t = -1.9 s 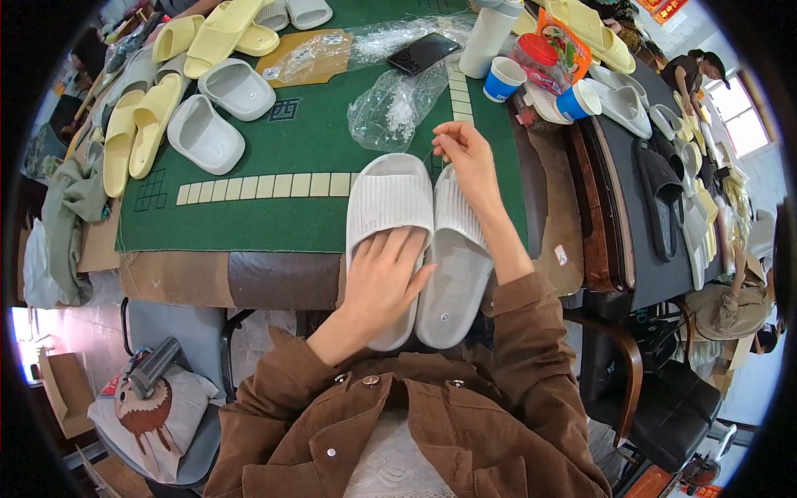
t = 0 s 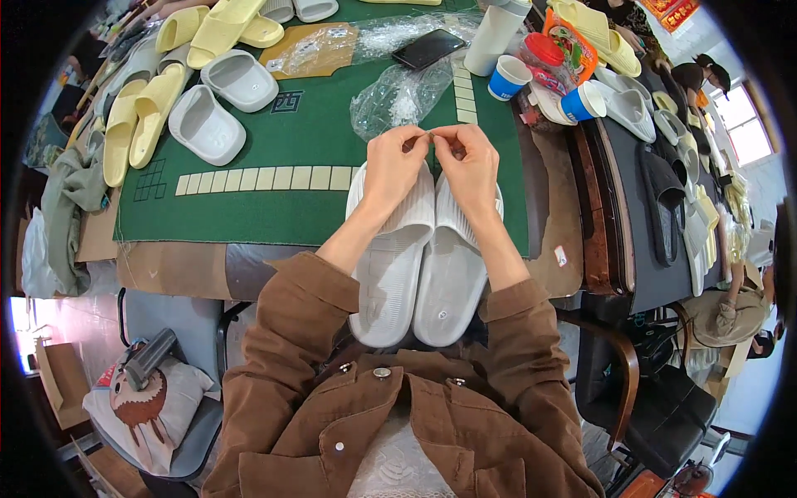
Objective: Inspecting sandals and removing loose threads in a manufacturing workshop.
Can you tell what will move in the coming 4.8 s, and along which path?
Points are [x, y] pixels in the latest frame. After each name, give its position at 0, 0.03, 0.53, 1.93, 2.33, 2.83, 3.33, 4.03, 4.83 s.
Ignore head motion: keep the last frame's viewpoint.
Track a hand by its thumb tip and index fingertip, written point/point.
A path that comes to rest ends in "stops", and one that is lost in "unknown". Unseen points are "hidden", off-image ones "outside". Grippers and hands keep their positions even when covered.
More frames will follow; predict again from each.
black slide sandal: [661, 202] [661, 202] [661, 202] [661, 202] [661, 202] [661, 202] [652, 191] [642, 212] [639, 210]
black slide sandal: hidden hidden hidden hidden hidden [682, 177] [682, 185] [673, 238] [666, 207]
thin clear plastic tie: [428, 133] [428, 133] [427, 137] [426, 134] [427, 139] [430, 162] [432, 166] [434, 165] hidden
left hand: [425, 138]/[424, 137] [425, 137]/[424, 136] [419, 144]/[418, 143] [422, 137]/[415, 137] [419, 141]/[415, 141] [420, 151]/[416, 150] [424, 154]/[419, 156] [424, 153]/[420, 153] [431, 152]/[425, 149]
right hand: [440, 139]/[439, 133] [439, 140]/[438, 133] [436, 146]/[437, 137] [431, 143]/[434, 137] [427, 148]/[434, 143] [487, 162]/[491, 157] [649, 170]/[659, 185] [638, 228]/[641, 224] [659, 208]/[664, 197]

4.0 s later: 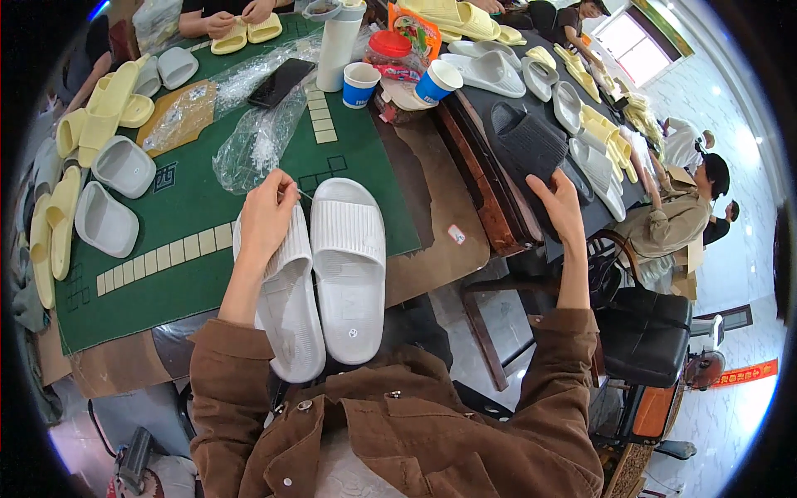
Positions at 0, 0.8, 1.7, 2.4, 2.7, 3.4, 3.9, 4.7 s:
light grey slide sandal: [286, 286] [286, 286] [286, 286] [273, 279] [260, 284] [56, 272] [46, 248] [43, 250]
light grey slide sandal: [349, 269] [349, 269] [349, 269] [335, 269] [326, 276] [93, 237] [81, 227] [70, 238]
black slide sandal: [526, 162] [529, 161] [378, 254] [390, 244] [391, 249] [355, 269] [297, 279] [287, 276]
black slide sandal: [567, 174] [555, 148] [424, 229] [418, 214] [420, 217] [388, 233] [330, 243] [319, 261]
thin clear plastic tie: [304, 194] hidden [287, 196] [283, 192] [282, 191] hidden hidden hidden
left hand: [291, 186]/[288, 188] [296, 183]/[291, 182] [285, 239]/[274, 199] [344, 311]/[328, 269] [333, 301]/[307, 264] [85, 244]/[73, 237] [79, 232]/[63, 228] [311, 288]/[289, 234]
right hand: [528, 179]/[532, 174] [550, 152]/[552, 140] [414, 235]/[420, 225] [420, 236]/[424, 225] [422, 237]/[432, 236] [387, 245]/[401, 239] [331, 252]/[347, 243] [260, 173]/[256, 169]

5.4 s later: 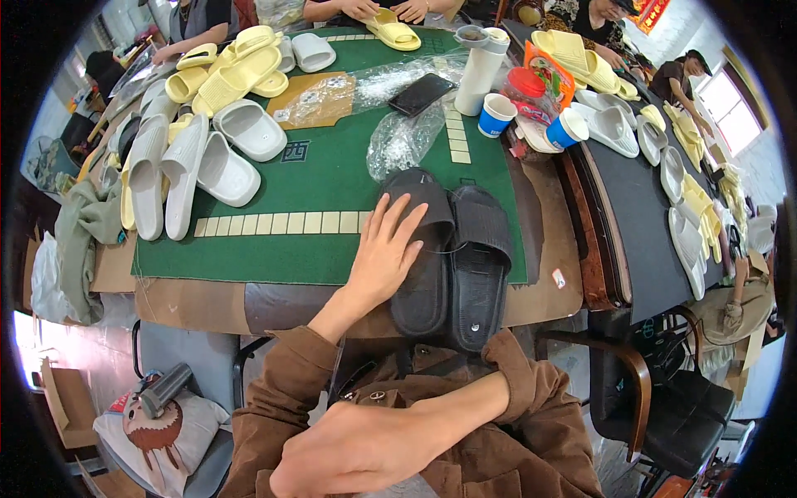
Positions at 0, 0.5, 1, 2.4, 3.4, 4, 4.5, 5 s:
black slide sandal: [418, 251] [413, 250] [413, 250] [412, 246] [396, 267] stops
black slide sandal: [478, 264] [478, 264] [478, 264] [478, 264] [466, 288] stops
thin clear plastic tie: hidden [469, 303] [408, 298] hidden hidden hidden [441, 207] [435, 202]
left hand: [415, 245]/[423, 206] [425, 358]/[448, 291] [331, 271]/[344, 254] [439, 248]/[423, 226] [448, 306]/[433, 272] [448, 287]/[431, 268] stops
right hand: [314, 490]/[296, 487] [511, 274]/[505, 262] [513, 295]/[513, 284] [450, 240]/[459, 236] [438, 260]/[450, 230] [430, 291]/[447, 286] [478, 216]/[467, 213] [438, 205]/[444, 201]

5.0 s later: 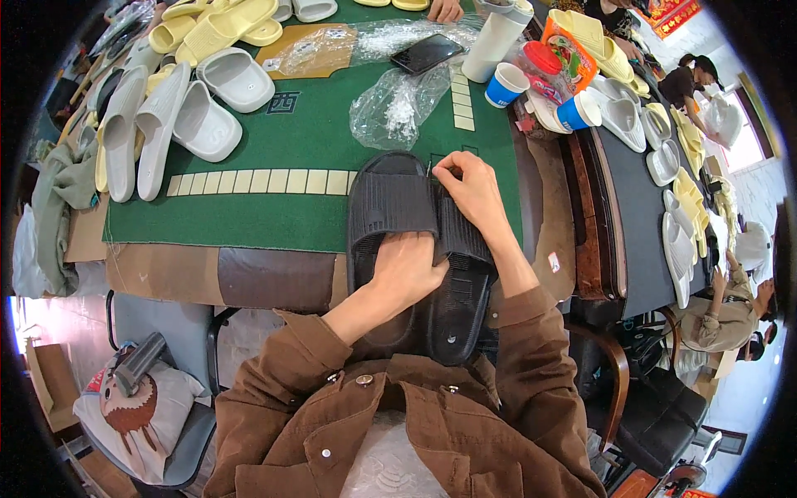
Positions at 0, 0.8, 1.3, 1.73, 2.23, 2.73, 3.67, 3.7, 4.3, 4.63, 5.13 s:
white slide sandal: [618, 118] [618, 118] [618, 118] [618, 118] [618, 118] [618, 118] [618, 118] [618, 118] [640, 112] [722, 209] [543, 229]
white slide sandal: hidden hidden hidden hidden [628, 97] [628, 97] [616, 101] [622, 104] [681, 137] [750, 202] [655, 278]
thin clear plastic tie: [433, 168] [443, 171] [443, 169] [441, 170] [441, 168] [452, 180] stops
left hand: [439, 259]/[421, 241] [454, 271]/[416, 225] [439, 281]/[417, 235] [431, 283]/[419, 236] [436, 275]/[418, 234] [438, 272]/[426, 235] [425, 279]/[412, 240] [427, 279]/[415, 240] [430, 276]/[418, 238] [429, 273]/[418, 233] [433, 271]/[421, 232]
right hand: [437, 171]/[443, 168] [457, 153]/[446, 150] [469, 145]/[454, 142] [465, 146]/[456, 142] [461, 150]/[452, 142] [668, 205]/[660, 180] [618, 134]/[617, 119] [622, 137]/[622, 128] [677, 158]/[688, 162] [739, 218]/[749, 218] [665, 292]/[682, 276]

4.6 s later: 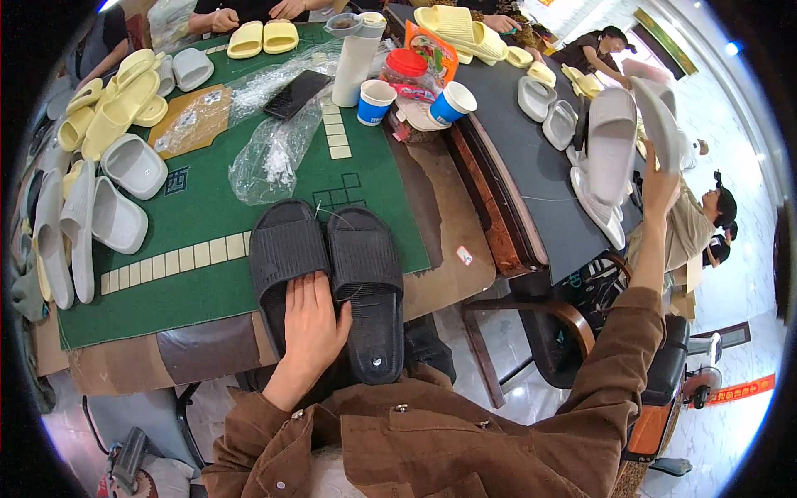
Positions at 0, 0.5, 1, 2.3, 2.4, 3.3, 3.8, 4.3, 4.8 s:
black slide sandal: [290, 279] [288, 282] [255, 286] [194, 315] [188, 316] [39, 220] [35, 224] [34, 226] [38, 211]
black slide sandal: [367, 293] [367, 293] [367, 293] [272, 312] [266, 314] [82, 197] [71, 211] [75, 189] [72, 190]
white slide sandal: [610, 143] [393, 241] [394, 279] [378, 288] [379, 288] [382, 285] [387, 282] [388, 281] [345, 284]
white slide sandal: [660, 124] [572, 235] [447, 239] [428, 234] [428, 234] [430, 237] [431, 235] [431, 235] [394, 240]
thin clear plastic tie: [334, 212] [334, 212] [334, 212] [238, 223] [233, 224] hidden hidden hidden hidden
left hand: [343, 305]/[319, 271] [345, 302]/[322, 270] [307, 301]/[283, 270] [268, 334]/[247, 304] [259, 334]/[239, 306] [66, 206]/[60, 190] [117, 254]/[114, 214] [98, 233]/[99, 221] [96, 221]/[100, 211]
right hand: [651, 145]/[663, 140] [588, 244]/[600, 223] [478, 247]/[464, 230] [428, 277]/[438, 253] [427, 276]/[439, 252] [428, 276]/[442, 256] [429, 274]/[442, 254] [430, 276]/[442, 257] [381, 276]/[395, 268]

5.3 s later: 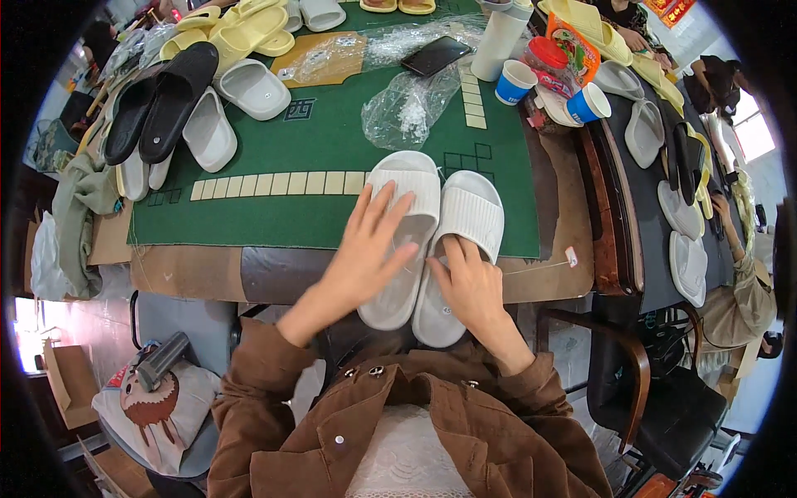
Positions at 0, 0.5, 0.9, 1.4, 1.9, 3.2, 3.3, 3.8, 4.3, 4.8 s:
white slide sandal: [461, 253] [478, 264] [478, 264] [478, 264] [478, 264] [478, 265] [477, 265] [467, 256] stops
thin clear plastic tie: hidden hidden hidden [460, 320] [448, 350] hidden hidden hidden hidden hidden
left hand: [408, 249]/[407, 199] [416, 262]/[421, 212] [449, 337]/[485, 303] [418, 323]/[430, 318] [379, 347]/[387, 340] [421, 272]/[429, 227] [425, 270]/[428, 226] [432, 280]/[431, 234] [427, 281]/[449, 258] [426, 278]/[443, 260]
right hand: [435, 262]/[450, 240] [467, 287]/[462, 270] [446, 337]/[441, 329] [507, 324]/[504, 306] [532, 326]/[521, 316] [462, 290]/[465, 261] [462, 284]/[465, 258] [444, 248]/[446, 248] [450, 256]/[447, 250] [452, 255]/[450, 252]

